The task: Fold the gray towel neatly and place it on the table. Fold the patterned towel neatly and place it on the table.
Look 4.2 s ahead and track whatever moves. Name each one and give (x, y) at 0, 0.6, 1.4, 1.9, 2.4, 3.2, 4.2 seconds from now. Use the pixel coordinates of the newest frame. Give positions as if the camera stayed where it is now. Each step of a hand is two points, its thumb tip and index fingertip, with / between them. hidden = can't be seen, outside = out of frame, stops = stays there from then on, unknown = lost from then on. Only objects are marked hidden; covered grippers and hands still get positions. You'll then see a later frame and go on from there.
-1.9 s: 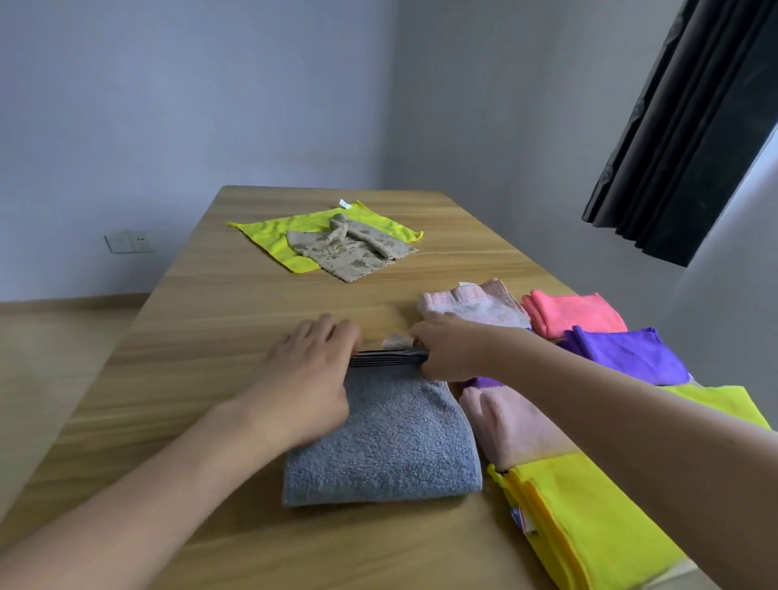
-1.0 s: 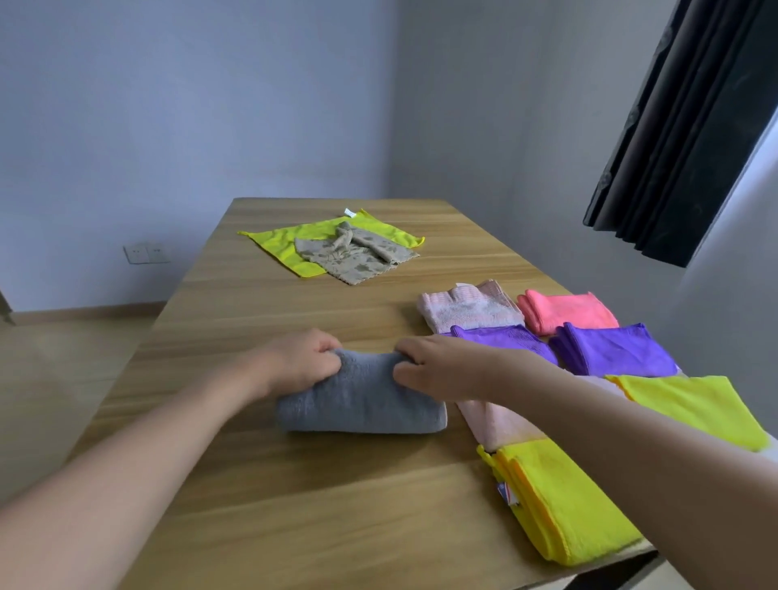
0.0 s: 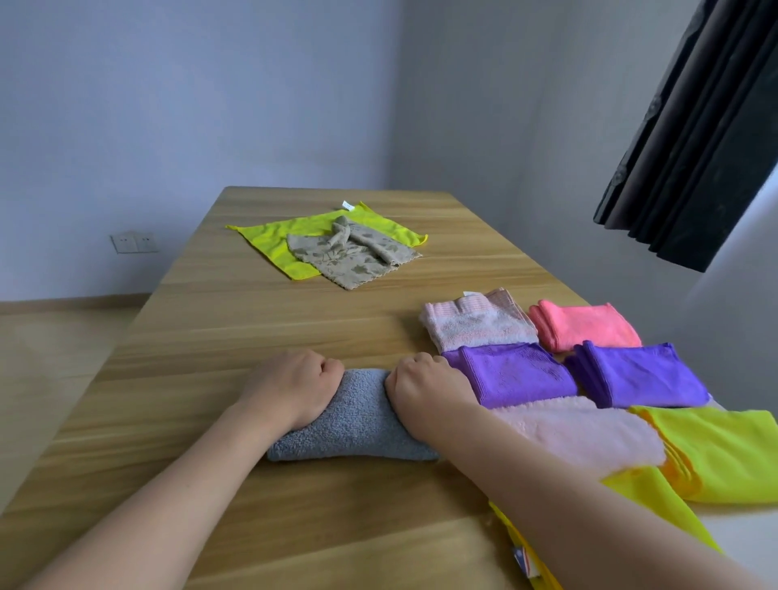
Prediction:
gray towel with striped edge: (356, 416) (360, 491) outside outside outside (391, 463) hidden
left hand: (332, 352)/(310, 389) (327, 406)/(306, 450) (362, 433)/(336, 434) (456, 530)/(402, 479) (442, 516)/(413, 523) (393, 347)/(373, 380) (357, 276)/(355, 276)
right hand: (404, 364)/(407, 369) (408, 405)/(416, 407) (453, 441)/(460, 406) (488, 399)/(477, 389) (489, 415)/(472, 402) (440, 356)/(434, 334) (425, 265)/(412, 254)

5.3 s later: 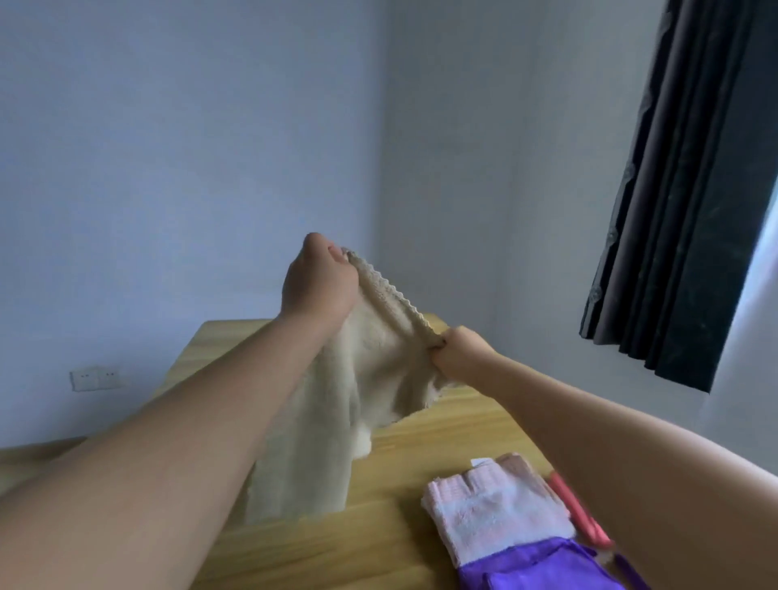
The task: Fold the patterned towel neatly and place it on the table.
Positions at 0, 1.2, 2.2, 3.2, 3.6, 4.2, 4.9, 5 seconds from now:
beige floral patterned towel: (346, 383) hidden hidden hidden hidden hidden outside outside

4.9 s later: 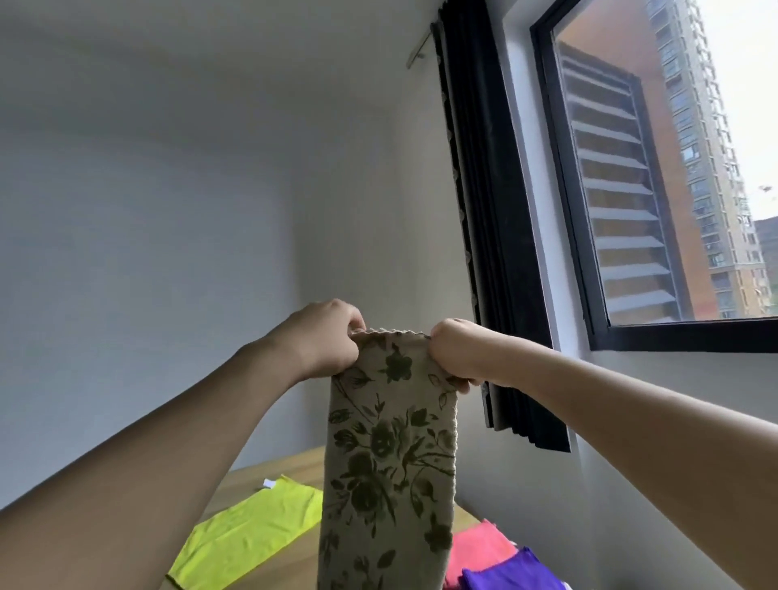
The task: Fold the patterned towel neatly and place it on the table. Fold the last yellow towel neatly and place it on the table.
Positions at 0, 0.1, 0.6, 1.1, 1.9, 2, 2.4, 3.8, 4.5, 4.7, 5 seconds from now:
beige floral patterned towel: (390, 462) (392, 463) (358, 446) (362, 498) (373, 544) (373, 546) (353, 514) outside outside outside outside
left hand: (345, 344)/(361, 343) (345, 359)/(358, 368) (343, 392)/(347, 394) (341, 493)/(338, 497) (349, 528)/(350, 522) (348, 532)/(350, 523) (336, 486)/(338, 491) outside outside outside outside
right hand: (453, 352)/(446, 375) (441, 370)/(434, 395) (391, 400)/(384, 408) (393, 485)/(393, 485) (392, 513)/(390, 510) (388, 517)/(379, 505) (368, 495)/(370, 497) outside outside outside outside/(293, 582)

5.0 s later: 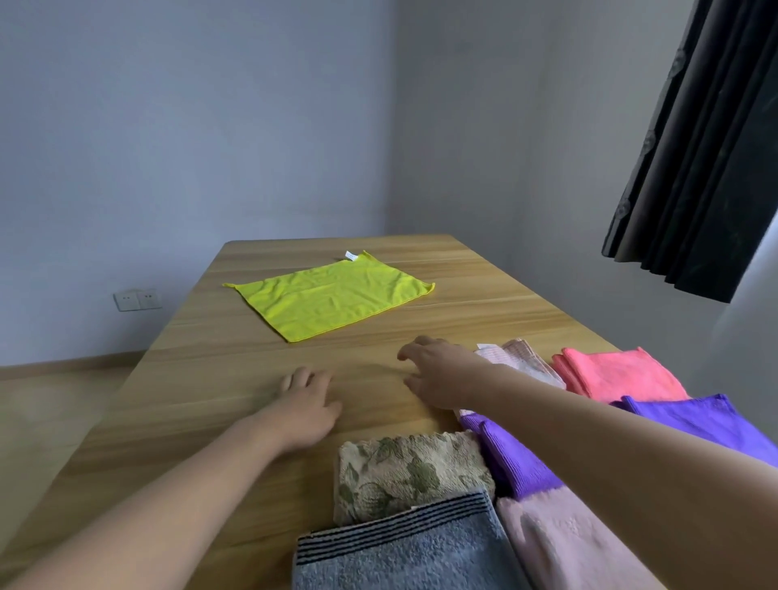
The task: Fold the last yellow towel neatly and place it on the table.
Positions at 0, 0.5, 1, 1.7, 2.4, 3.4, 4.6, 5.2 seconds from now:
yellow towel with white tag: (328, 296) (328, 296) (328, 296) (346, 307) (357, 262) outside hidden hidden
left hand: (338, 397)/(331, 370) (335, 363)/(329, 339) (324, 340)/(314, 328) (330, 286)/(336, 301) outside unknown
right hand: (402, 372)/(398, 351) (399, 345)/(402, 321) (375, 338)/(380, 324) (364, 320)/(364, 285) (451, 174)/(446, 175) unknown

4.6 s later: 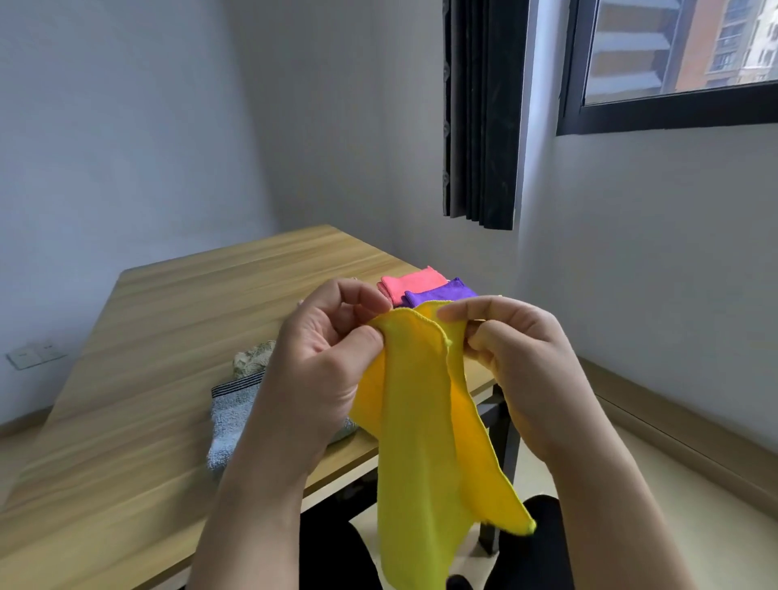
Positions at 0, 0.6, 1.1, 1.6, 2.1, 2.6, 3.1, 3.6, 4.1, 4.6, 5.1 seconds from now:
yellow towel with white tag: (428, 432) (461, 447) (512, 394) (388, 301) (299, 268) (292, 191) (330, 272) (335, 276) (337, 287) (308, 230) (314, 225)
left hand: (381, 332)/(396, 314) (410, 329)/(412, 306) (422, 311)/(424, 314) (317, 160)/(327, 156) (235, 169)/(230, 170) (241, 146)/(247, 140) (302, 292)/(306, 287) (301, 266)/(308, 264) (311, 283)/(315, 279) (281, 223)/(282, 225) (262, 181)/(277, 178)
right hand: (468, 333)/(438, 318) (465, 329)/(462, 321) (542, 249)/(523, 255) (472, 153)/(451, 133) (338, 169)/(341, 176) (330, 137)/(327, 135) (372, 277)/(365, 274) (364, 253)/(362, 258) (359, 268)/(361, 272) (332, 217)/(331, 216) (341, 201)/(337, 201)

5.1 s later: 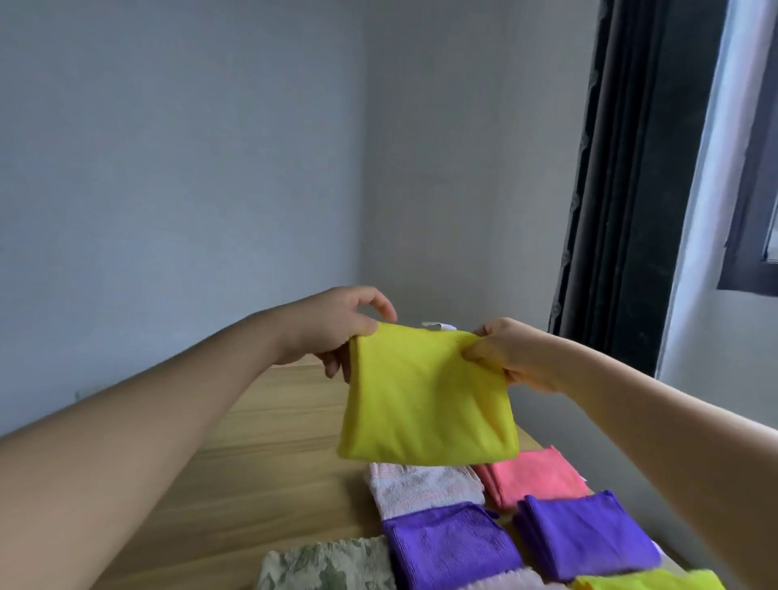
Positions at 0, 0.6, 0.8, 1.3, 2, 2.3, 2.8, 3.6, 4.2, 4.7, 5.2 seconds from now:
yellow towel with white tag: (428, 395) (518, 368) (522, 359) (511, 320) (366, 410) (342, 444) (318, 508) (308, 526) stops
left hand: (373, 322)/(394, 321) (482, 294)/(466, 284) (516, 282)/(481, 275) (487, 224)/(459, 234) (345, 344)/(341, 358) (294, 424)/(290, 424) (280, 489)/(277, 489) outside outside outside outside
right hand: (466, 357)/(460, 354) (514, 315)/(506, 314) (507, 292)/(498, 297) (569, 310)/(557, 309) (389, 405)/(387, 370) (399, 416)/(367, 399) (359, 469)/(337, 462) outside outside outside outside

